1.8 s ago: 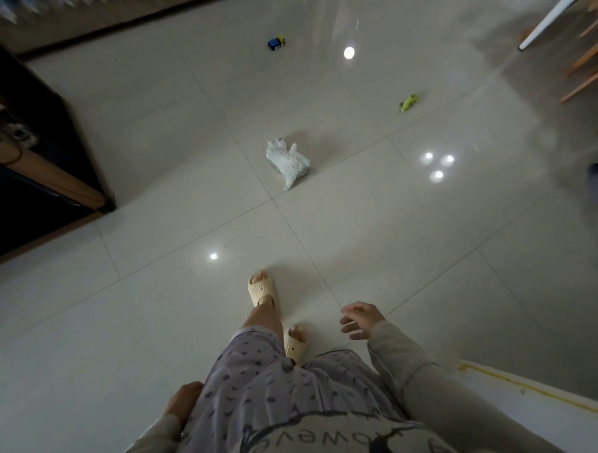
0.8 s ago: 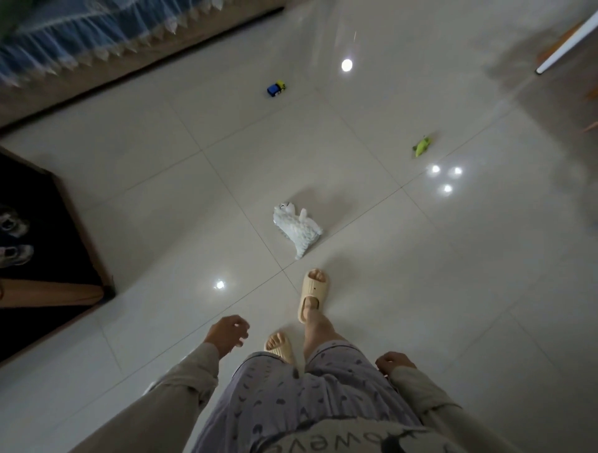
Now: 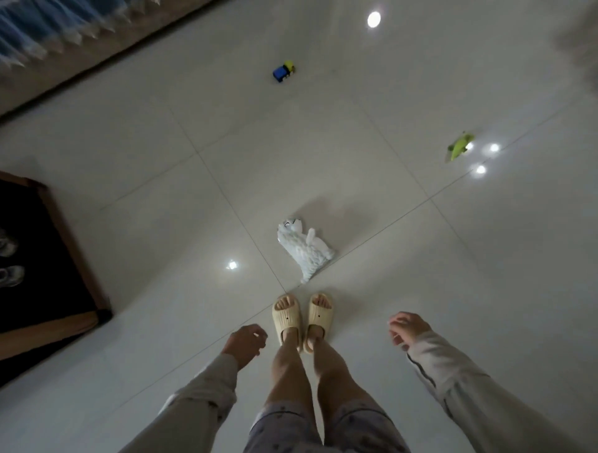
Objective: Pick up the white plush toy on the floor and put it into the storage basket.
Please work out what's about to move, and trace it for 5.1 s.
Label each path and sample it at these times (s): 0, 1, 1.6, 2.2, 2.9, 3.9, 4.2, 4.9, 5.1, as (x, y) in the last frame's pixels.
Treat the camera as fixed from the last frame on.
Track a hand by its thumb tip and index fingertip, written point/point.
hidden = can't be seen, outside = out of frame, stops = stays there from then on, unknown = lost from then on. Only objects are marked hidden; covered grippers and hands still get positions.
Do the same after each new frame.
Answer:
white plush toy: (305, 248) (305, 251) (307, 280) (316, 309) (384, 209) outside outside outside outside
left hand: (256, 342)/(266, 346) (294, 229)/(280, 229) (266, 264)/(272, 264) (241, 283)/(254, 284) (319, 175)/(328, 179) outside outside outside outside
right hand: (393, 330)/(389, 332) (324, 253)/(326, 252) (342, 266)/(341, 261) (398, 291)/(387, 281) (473, 207)/(456, 206) outside outside outside outside

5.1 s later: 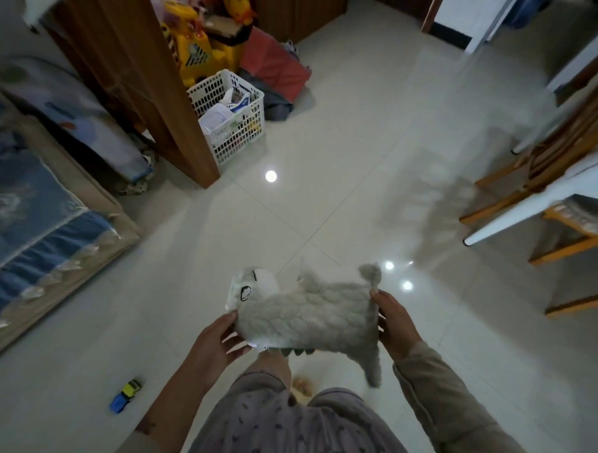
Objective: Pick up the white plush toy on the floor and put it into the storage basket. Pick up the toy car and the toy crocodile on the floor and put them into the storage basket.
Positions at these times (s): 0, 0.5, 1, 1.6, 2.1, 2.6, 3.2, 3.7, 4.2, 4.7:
white plush toy: (306, 316) (307, 177) (323, 107) (291, 66) (252, 33) (238, 34) (211, 86) (212, 119) stops
left hand: (235, 315)/(247, 315) (247, 174)/(257, 176) (273, 113)/(281, 114) (254, 81)/(261, 81) (220, 51)/(225, 53) (213, 48)/(213, 55) (194, 98)/(193, 100) (187, 122)/(193, 133) (206, 106)/(210, 109) (225, 80)/(228, 82)
right hand: (370, 290)/(357, 291) (358, 161)/(349, 166) (361, 85)/(353, 91) (315, 41)/(311, 51) (270, 9)/(268, 16) (253, 15)/(251, 17) (221, 69)/(219, 73) (224, 106)/(225, 111) (237, 88)/(238, 94) (272, 57)/(270, 59)

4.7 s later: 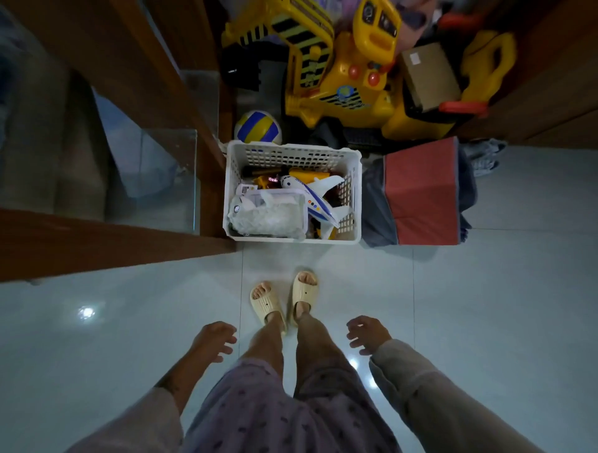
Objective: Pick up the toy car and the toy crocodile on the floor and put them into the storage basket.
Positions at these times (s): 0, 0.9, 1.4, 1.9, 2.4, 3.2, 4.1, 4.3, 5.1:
left hand: (233, 330)/(237, 334) outside outside outside outside outside outside outside (1, 446)/outside
right hand: (356, 334)/(350, 334) (382, 302)/(386, 312) (273, 382)/(279, 394) (227, 432)/(231, 446) (149, 435)/(165, 424) outside outside outside outside

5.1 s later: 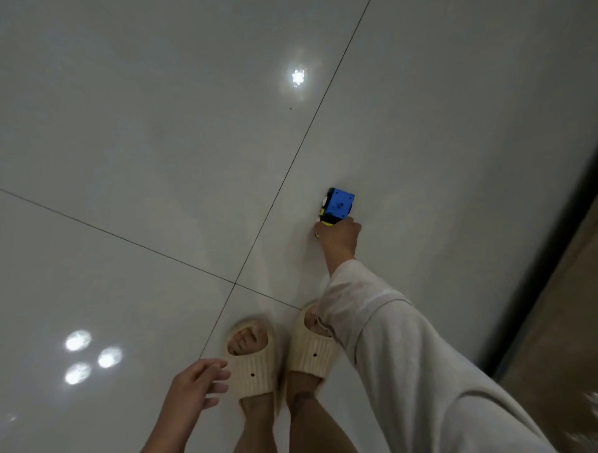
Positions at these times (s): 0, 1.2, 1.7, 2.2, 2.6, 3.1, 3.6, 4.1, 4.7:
blue and yellow toy car: (335, 211) hidden hidden hidden hidden hidden hidden outside outside

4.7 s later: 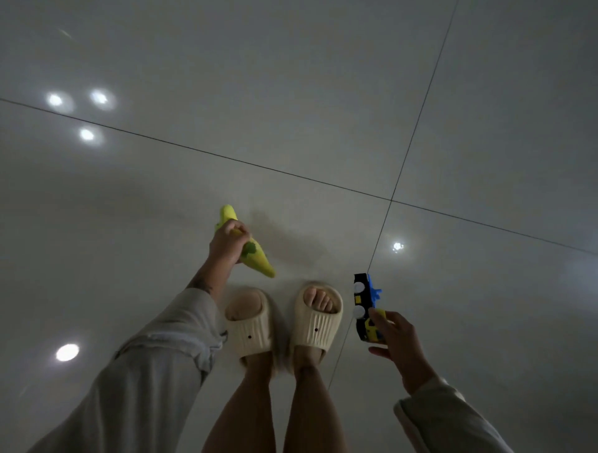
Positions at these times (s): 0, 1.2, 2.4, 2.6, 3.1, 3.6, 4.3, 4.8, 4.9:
blue and yellow toy car: (368, 308) hidden hidden hidden hidden hidden hidden hidden outside
green toy crocodile: (247, 245) hidden hidden hidden hidden hidden hidden outside outside

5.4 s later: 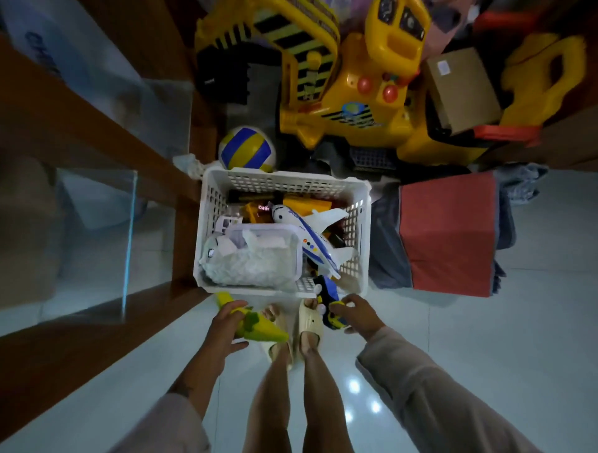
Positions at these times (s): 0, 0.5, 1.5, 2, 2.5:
blue and yellow toy car: (330, 302) (307, 265) stops
green toy crocodile: (252, 323) (258, 301) (232, 271) (235, 279) (231, 278)
left hand: (242, 313)/(249, 305) (251, 294)/(257, 287) (227, 268)/(221, 262) (228, 274)/(207, 272) (234, 282)/(217, 276)
right hand: (331, 308)/(341, 308) (298, 274)/(309, 270) (337, 292)/(339, 293) (309, 286)/(309, 287) (328, 289)/(328, 292)

